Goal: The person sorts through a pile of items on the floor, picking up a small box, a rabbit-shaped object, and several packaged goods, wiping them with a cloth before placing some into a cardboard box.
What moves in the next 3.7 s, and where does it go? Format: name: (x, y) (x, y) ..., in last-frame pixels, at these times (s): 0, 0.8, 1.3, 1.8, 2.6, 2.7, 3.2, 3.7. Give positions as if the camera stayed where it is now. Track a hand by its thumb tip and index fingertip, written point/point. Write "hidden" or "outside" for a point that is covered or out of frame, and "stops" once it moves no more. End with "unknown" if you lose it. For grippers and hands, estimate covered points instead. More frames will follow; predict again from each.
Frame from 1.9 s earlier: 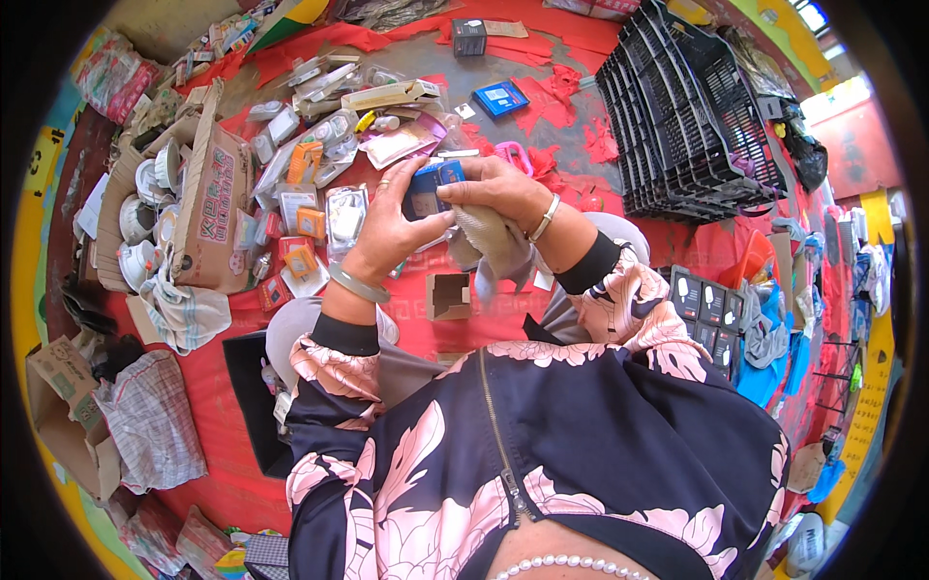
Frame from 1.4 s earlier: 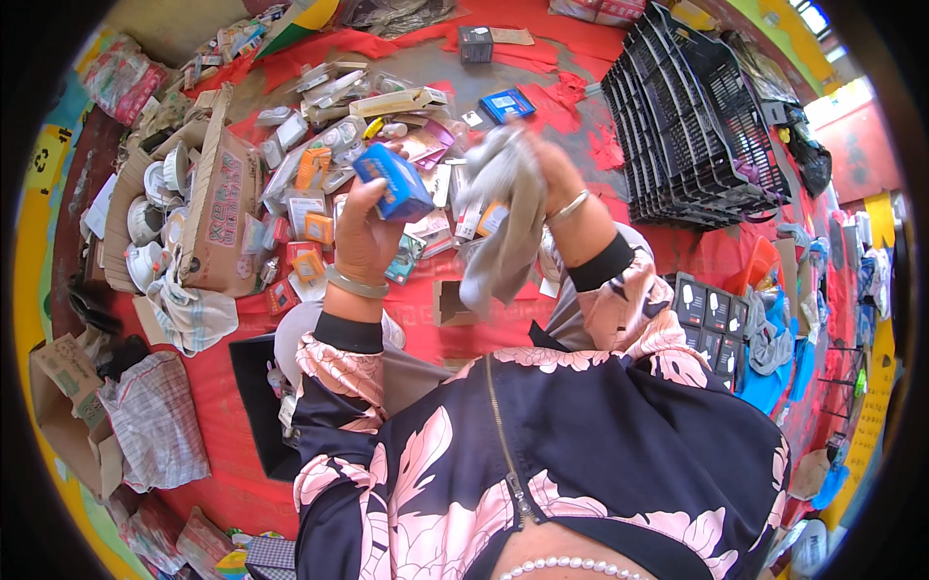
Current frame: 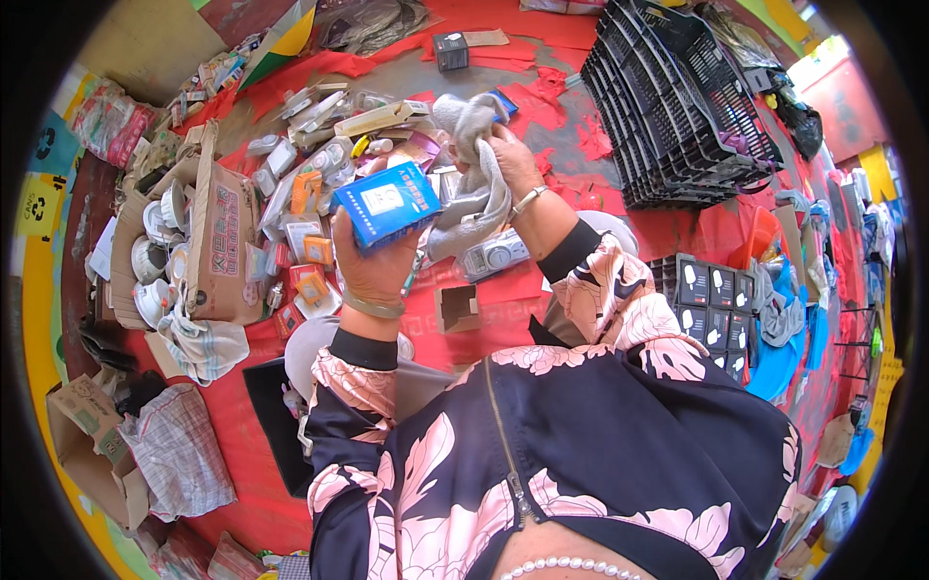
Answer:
small blue product box: (386, 204) (412, 206) (438, 203) (446, 211) (422, 231) (419, 234) (409, 204) (406, 207)
grey wiping cloth: (472, 167) (436, 173) (406, 128) (430, 157) (390, 176) (403, 185) (467, 176) (441, 249)
left hand: (332, 209)/(384, 163) (387, 196)/(395, 188) (415, 199)/(438, 196) (423, 208)/(464, 197) (367, 198)/(410, 177) (381, 193)/(418, 176) (354, 192)/(419, 171) (368, 195)/(402, 181)
right hand: (477, 130)/(465, 121) (461, 141)/(446, 139) (450, 146)/(432, 142) (461, 147)/(441, 152) (399, 220)/(392, 185) (404, 204)/(403, 170) (499, 120)/(470, 129) (415, 176)/(409, 167)

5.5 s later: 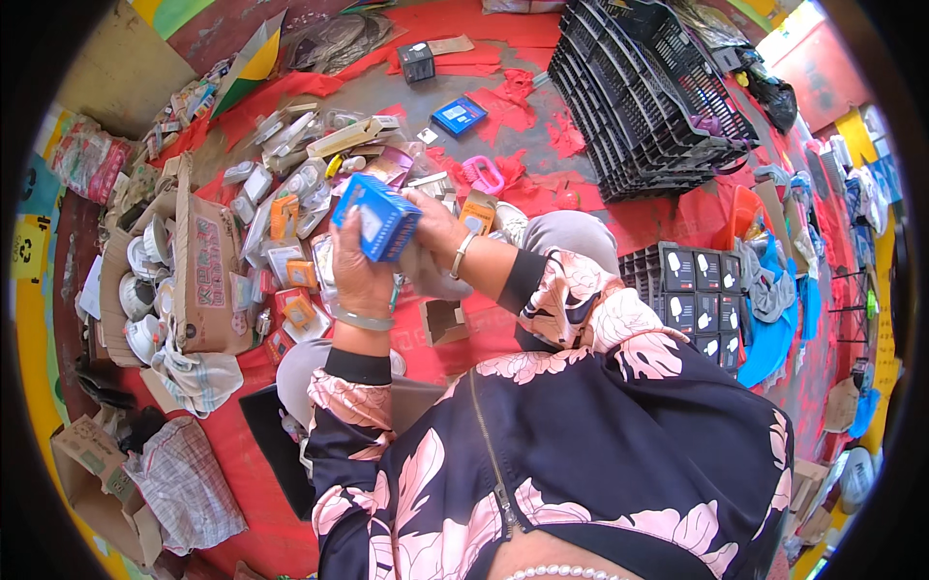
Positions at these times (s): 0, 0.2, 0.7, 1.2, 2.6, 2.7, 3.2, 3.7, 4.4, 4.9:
small blue product box: (376, 217) (396, 217) (363, 200) (373, 200) (351, 214) (340, 226) (361, 237) (406, 222) (489, 146) (563, 116)
grey wiping cloth: (428, 271) (432, 279) (423, 256) (404, 257) (403, 271) (394, 280) (404, 281) (435, 265) (465, 265) (475, 312)
large open cardboard box with black lettering: hidden hidden hidden (653, 495) (743, 168) (659, 109) (561, 87) (547, 110) (539, 107) (539, 107)
left hand: (350, 213)/(354, 199) (370, 210)/(380, 195) (346, 192)/(365, 182) (358, 189)/(372, 189) (332, 205)/(339, 194) (320, 218)/(326, 206) (341, 226)/(340, 218) (393, 208)/(389, 205) (434, 209)/(431, 202) (467, 263)/(469, 256)
right hand: (402, 189)/(392, 198) (405, 192)/(395, 189) (822, 331)/(834, 337) (629, 495)/(627, 505) unknown

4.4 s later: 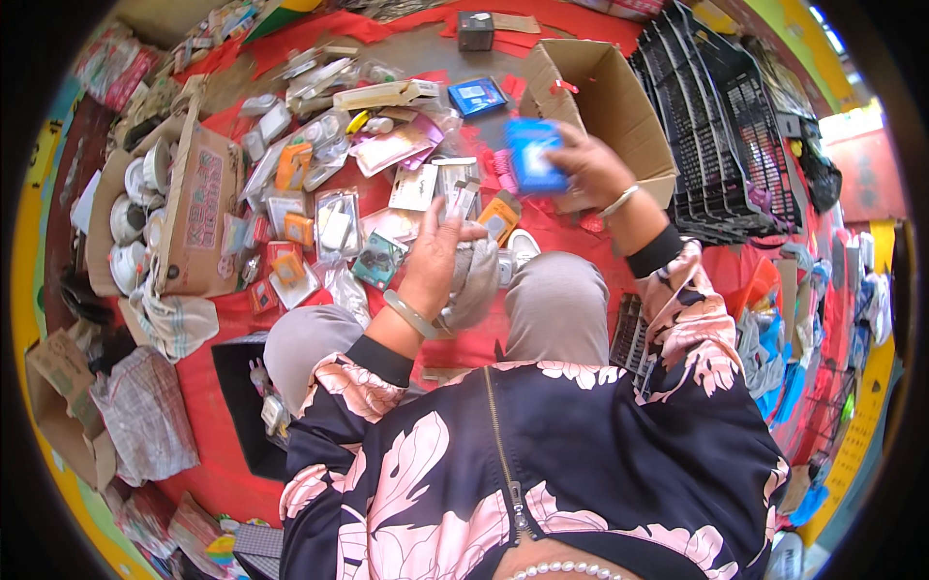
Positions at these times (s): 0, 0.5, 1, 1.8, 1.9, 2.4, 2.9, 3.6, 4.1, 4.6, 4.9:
small blue product box: (536, 155) (616, 134) hidden hidden hidden hidden hidden hidden hidden hidden hidden
grey wiping cloth: (473, 283) (470, 328) (464, 316) (508, 195) (501, 200) (510, 192) (414, 148) (508, 137) (447, 160) (485, 127) (533, 105)
green product box: (379, 260) (379, 260) (379, 260) (382, 259) (388, 255) (394, 237) (395, 227) (396, 187) (408, 199) (390, 162) (377, 163)
left hand: (456, 215)/(454, 200) (476, 276)/(479, 265) (454, 264)/(459, 254) (377, 269)/(381, 278) (387, 267)/(385, 276) (386, 248)/(386, 247) (404, 175)/(400, 157) (384, 228)/(360, 180) (398, 225)/(390, 179) (375, 195)/(356, 157) (380, 204)/(347, 160)
right hand: (553, 154)/(542, 131) (617, 131)/(616, 139) (585, 119)/(584, 114) (541, 148)/(513, 149) (558, 143)/(532, 136) (561, 134)/(529, 133) (443, 176)/(433, 131) (542, 101)/(516, 102) (458, 136)/(451, 120) (505, 119)/(499, 98) (559, 99)/(525, 78)

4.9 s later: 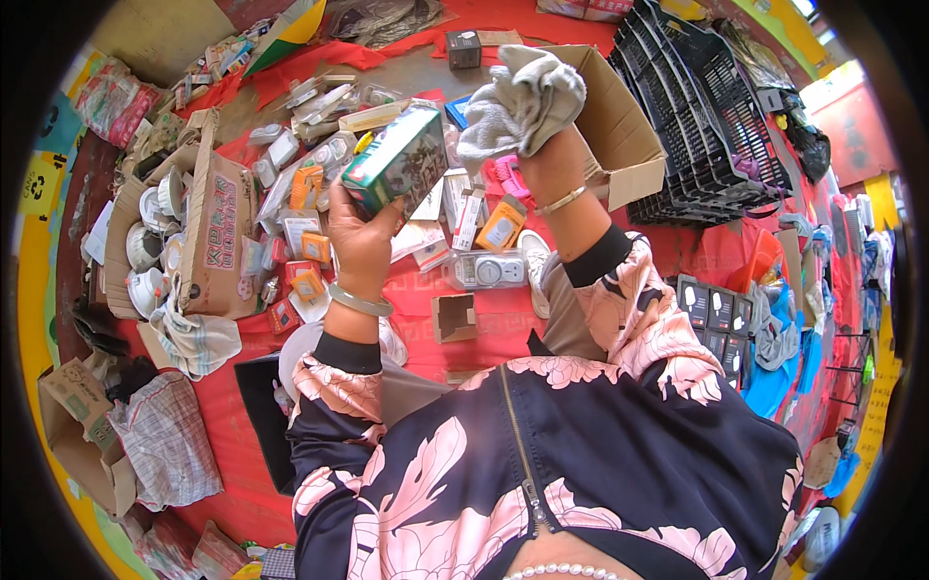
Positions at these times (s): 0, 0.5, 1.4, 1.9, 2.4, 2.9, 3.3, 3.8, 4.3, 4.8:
grey wiping cloth: (523, 101) (437, 141) (597, 147) (600, 129) (570, 114) (579, 112) (579, 115) (566, 125) (583, 97) (393, 150)
green product box: (395, 162) (429, 192) (587, 120) hidden hidden hidden hidden hidden hidden hidden
small open brown carton: (454, 318) (454, 318) (454, 318) (456, 318) (452, 278) outside (322, 11) (321, 30) (320, 46) (320, 46)
plug-in dial timer in clear blister pack: (489, 270) (489, 270) (489, 270) (489, 270) (489, 270) (489, 270) (492, 269) (497, 275) (450, 196) (413, 180)
left hand: (400, 199)/(368, 162) (418, 218)/(408, 179) (424, 236)/(424, 238) (444, 311)/(434, 296) (415, 266)/(423, 263) (361, 82)/(358, 78) (473, 262)/(474, 249) (482, 289)/(478, 270) (435, 200)/(434, 184) (397, 179)/(396, 156)
right hand: (543, 93)/(512, 80) (448, 145)/(444, 137) (636, 119)/(627, 120) (635, 103)/(627, 98) (595, 87)/(585, 80) (607, 89)/(598, 83) (617, 87)/(604, 79) (607, 89)/(591, 82) (612, 78)/(595, 67) (398, 160)/(431, 90)

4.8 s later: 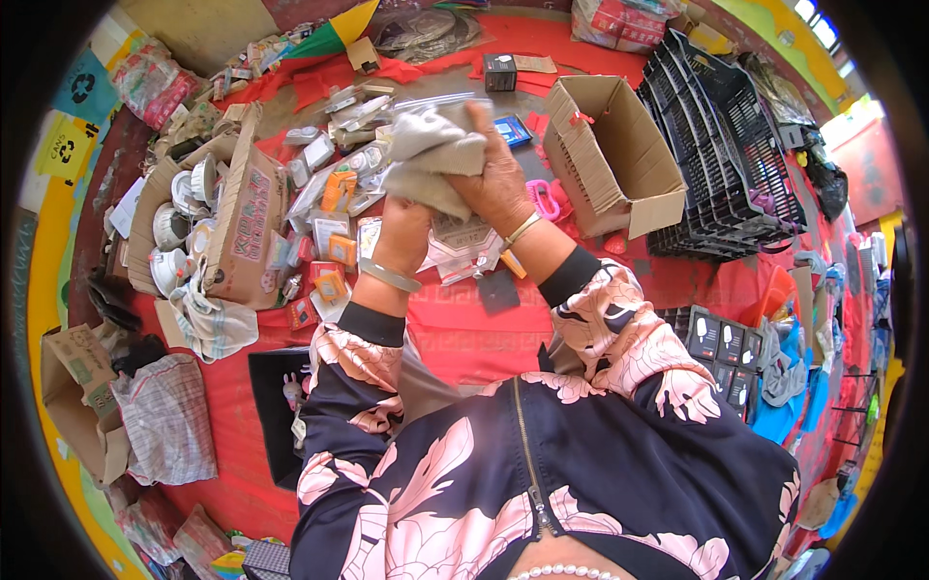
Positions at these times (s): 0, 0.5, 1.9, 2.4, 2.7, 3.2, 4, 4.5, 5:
grey wiping cloth: (433, 159) (525, 124) (464, 155) (460, 155) (514, 149) (467, 199) (536, 223) (523, 226) (512, 231)
plug-in dial timer in clear blister pack: (450, 188) (461, 149) (445, 139) (464, 194) (417, 164) (403, 188) (308, 399) (306, 378) (291, 375)
left hand: (434, 188)/(435, 165) (450, 175)/(436, 153) (424, 164)/(413, 136) (402, 149)/(420, 142) (374, 151)/(375, 140) (380, 162)/(373, 146) (293, 413)/(297, 404) (274, 377)/(287, 371) (388, 264)/(372, 259)
right hand: (436, 170)/(472, 107) (533, 109)/(511, 115) (469, 162)/(458, 138) (468, 152)/(457, 152) (539, 108)/(515, 116) (469, 185)/(460, 177) (546, 183)/(537, 181) (529, 192)/(520, 186) (521, 203)/(516, 191)

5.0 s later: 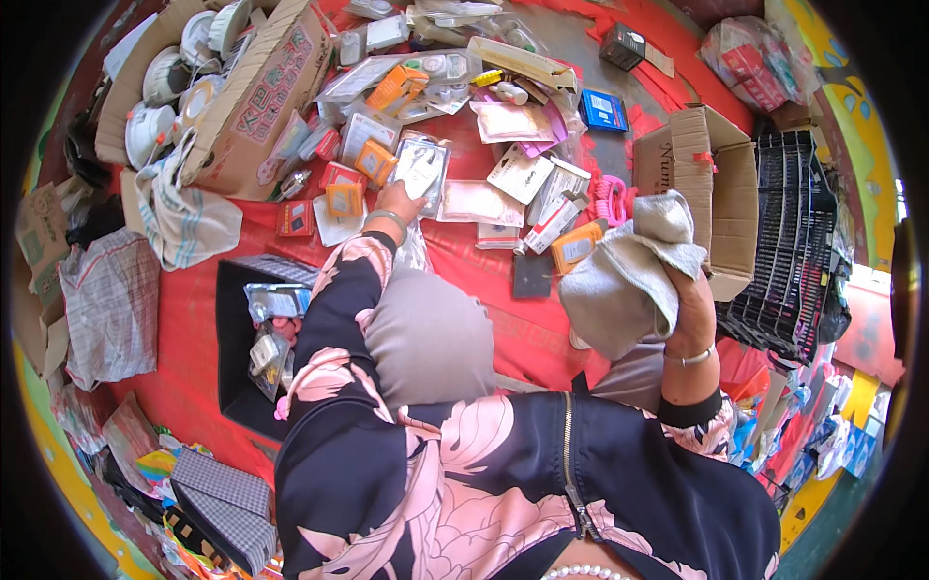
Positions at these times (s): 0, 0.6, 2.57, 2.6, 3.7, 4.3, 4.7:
grey wiping cloth: (631, 275) (639, 272) (640, 205) (644, 204) (645, 243) (745, 181) (571, 168)
beige device in clear and dark packaging: (420, 171) (454, 146) (734, 236) (725, 235) (703, 437) (713, 317) (706, 222)
left hand: (421, 200)/(402, 186) (439, 182)/(423, 148) (617, 269)/(652, 233) (619, 272)/(655, 240) (589, 323)/(616, 260) (593, 193)/(603, 196) (536, 161)/(557, 165)
right hand: (662, 257)/(654, 231) (671, 259)/(656, 234) (621, 240)/(664, 176) (613, 242)/(657, 178) (655, 233)/(647, 204) (703, 203)/(716, 180) (550, 271)/(558, 239)

